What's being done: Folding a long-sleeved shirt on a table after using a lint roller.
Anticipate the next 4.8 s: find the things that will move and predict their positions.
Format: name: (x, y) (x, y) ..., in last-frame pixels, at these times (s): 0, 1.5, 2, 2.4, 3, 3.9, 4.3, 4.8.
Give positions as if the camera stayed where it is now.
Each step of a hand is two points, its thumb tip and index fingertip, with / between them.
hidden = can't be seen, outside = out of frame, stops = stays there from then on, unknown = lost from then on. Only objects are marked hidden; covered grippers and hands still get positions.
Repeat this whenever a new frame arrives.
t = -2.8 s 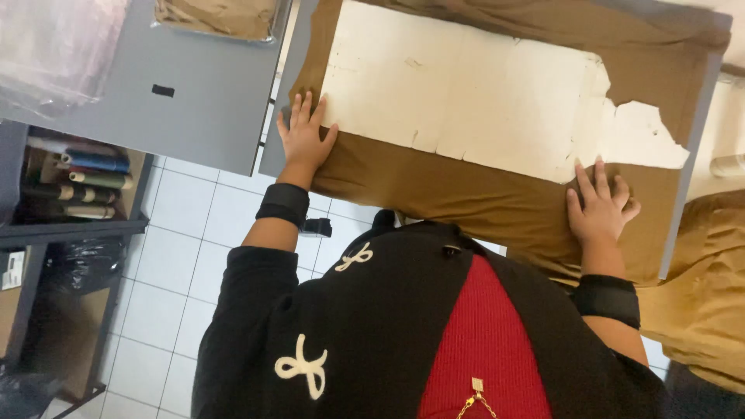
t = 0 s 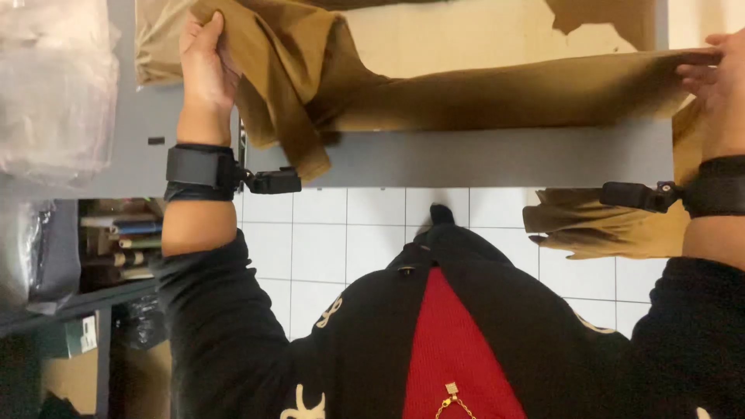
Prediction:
brown long-sleeved shirt: (466, 93) (441, 88) (433, 95) (425, 88) (415, 64) (444, 57) (455, 56) (466, 66)
left hand: (221, 11)/outside (317, 122)/(303, 92) (313, 121)/(300, 90) (310, 120)/(299, 92) (301, 119)/(289, 86) (305, 118)/(295, 87) (308, 117)/(295, 96) (270, 52)/(253, 66)
right hand: (726, 49)/(714, 40) (418, 134)/(411, 115) (411, 43)/(402, 40) unknown

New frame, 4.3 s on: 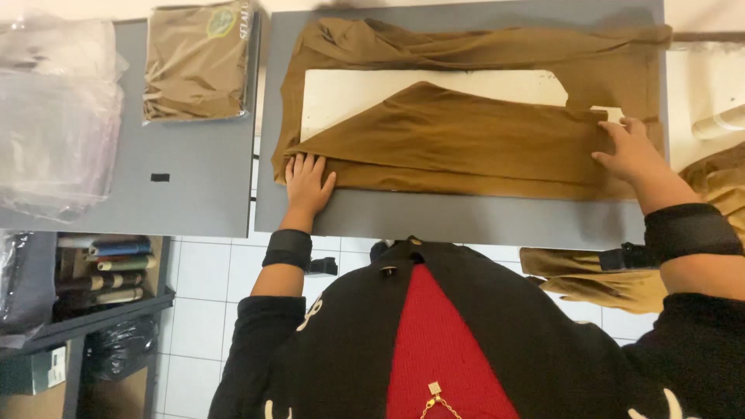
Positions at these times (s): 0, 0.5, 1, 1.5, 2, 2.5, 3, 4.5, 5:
brown long-sleeved shirt: (471, 122) (480, 128) (490, 128) (491, 122) (490, 90) (497, 94) (502, 67) (473, 60) (476, 63)
left hand: (333, 173)/(321, 153) (306, 117)/(289, 128) (405, 40)/(408, 33) outside (242, 93)/(231, 94) (366, 208)/(361, 199) (376, 158)/(384, 151) (341, 168)/(333, 156) (372, 191)/(375, 185)
right hand: (596, 152)/(602, 119) (647, 84)/(651, 49) (647, 53)/(634, 32) (662, 32)/(663, 22) (677, 81)/(678, 84) (602, 134)/(610, 116) (475, 173)/(471, 162) (409, 164)/(404, 159) (420, 211)/(417, 205)

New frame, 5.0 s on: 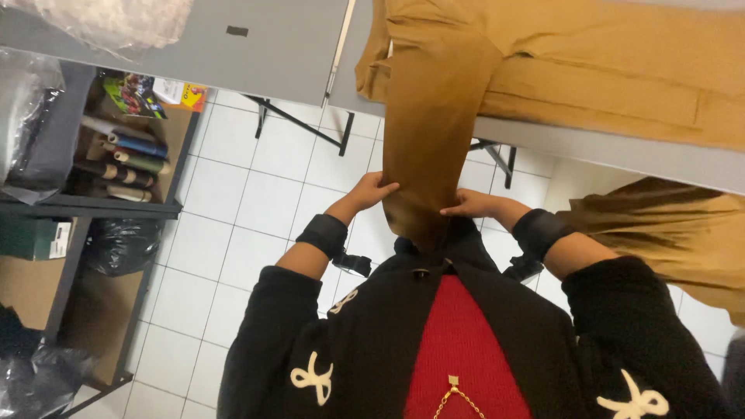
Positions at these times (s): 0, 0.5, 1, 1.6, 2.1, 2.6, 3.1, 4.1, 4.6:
brown long-sleeved shirt: (536, 70) (530, 67) (508, 47) (515, 54) (520, 65) (522, 60) (541, 50) (526, 100) (527, 99)
left hand: (397, 183)/(400, 177) (388, 125)/(397, 121) (413, 97)/(411, 59) (393, 94)/(412, 60) (393, 92)/(413, 75) (391, 97)/(410, 80) (386, 105)/(402, 92) (379, 97)/(370, 70) (362, 98)/(348, 74)
right hand: (441, 212)/(438, 204) (462, 193)/(448, 188) (488, 137)/(460, 119) (484, 208)/(497, 167) (513, 255)/(508, 243) (606, 221)/(577, 201) (615, 176)/(610, 162) (669, 119)/(705, 98) (661, 152)/(674, 128)

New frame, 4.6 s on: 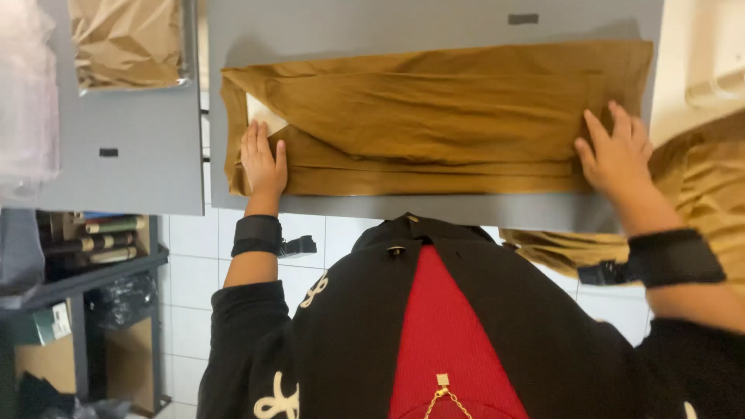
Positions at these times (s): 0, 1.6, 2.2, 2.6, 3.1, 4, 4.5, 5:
brown long-sleeved shirt: (436, 122) (395, 149) (395, 149) (374, 112) (378, 111) (397, 112) (384, 112) (323, 105)
white cardboard folding template: (265, 114) (135, 146) (109, 151) (46, 148) stops
left hand: (283, 144)/(264, 123) outside (139, 175)/(105, 136) (177, 179)/(151, 147) (292, 156)/(257, 126) (282, 148)/(258, 117) stops

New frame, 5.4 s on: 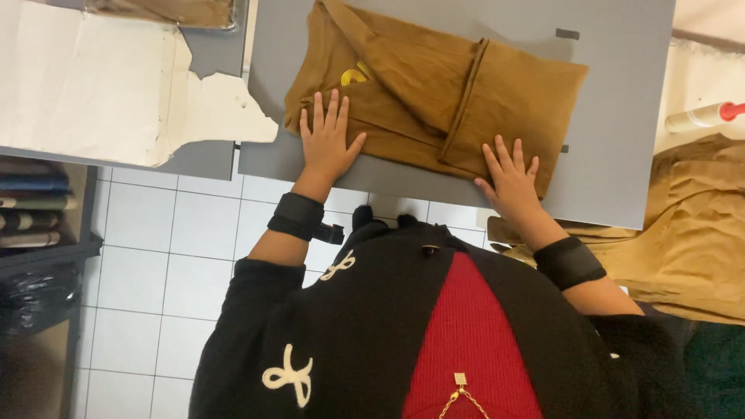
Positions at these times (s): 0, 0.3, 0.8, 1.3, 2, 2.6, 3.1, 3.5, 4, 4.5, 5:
brown long-sleeved shirt: (436, 99) (440, 94) (441, 99) (450, 101) (452, 99) (501, 91) (437, 78) (422, 76) (418, 89) (413, 136) (477, 105)
left hand: (363, 135)/(344, 96) (361, 130)/(342, 91) (358, 130)/(339, 91) (360, 136)/(340, 96) (358, 134)/(340, 92) (342, 129)/(324, 107) (364, 129)/(361, 113) (365, 138)/(362, 115) (336, 123)/(336, 107) (318, 141)/(303, 108) (402, 68)/(364, 29)
right hand: (475, 185)/(485, 147) (461, 167)/(466, 131) (471, 158)/(472, 143) (550, 115)/(579, 106) (558, 101)/(565, 90) (613, 55)/(634, 5) (396, 88)/(390, 62) (393, 97)/(389, 66) (361, 190)/(355, 140) (440, 178)/(425, 163) (565, 51)/(580, 27)

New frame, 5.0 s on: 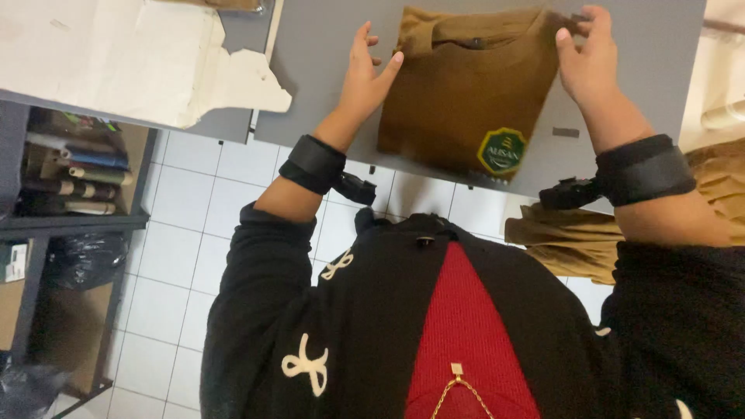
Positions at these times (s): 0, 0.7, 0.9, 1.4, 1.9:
brown long-sleeved shirt: (468, 93) (462, 86) (463, 91) (461, 103) (451, 109)
left hand: (398, 58)/(365, 22) (384, 111)/(373, 108) (383, 113)/(378, 113) (392, 119)/(378, 116) (385, 129)/(371, 136)
right hand: (565, 42)/(581, 16) (489, 163)/(497, 160) (494, 163)/(505, 153) (504, 169)/(506, 154) (500, 175)/(499, 157)

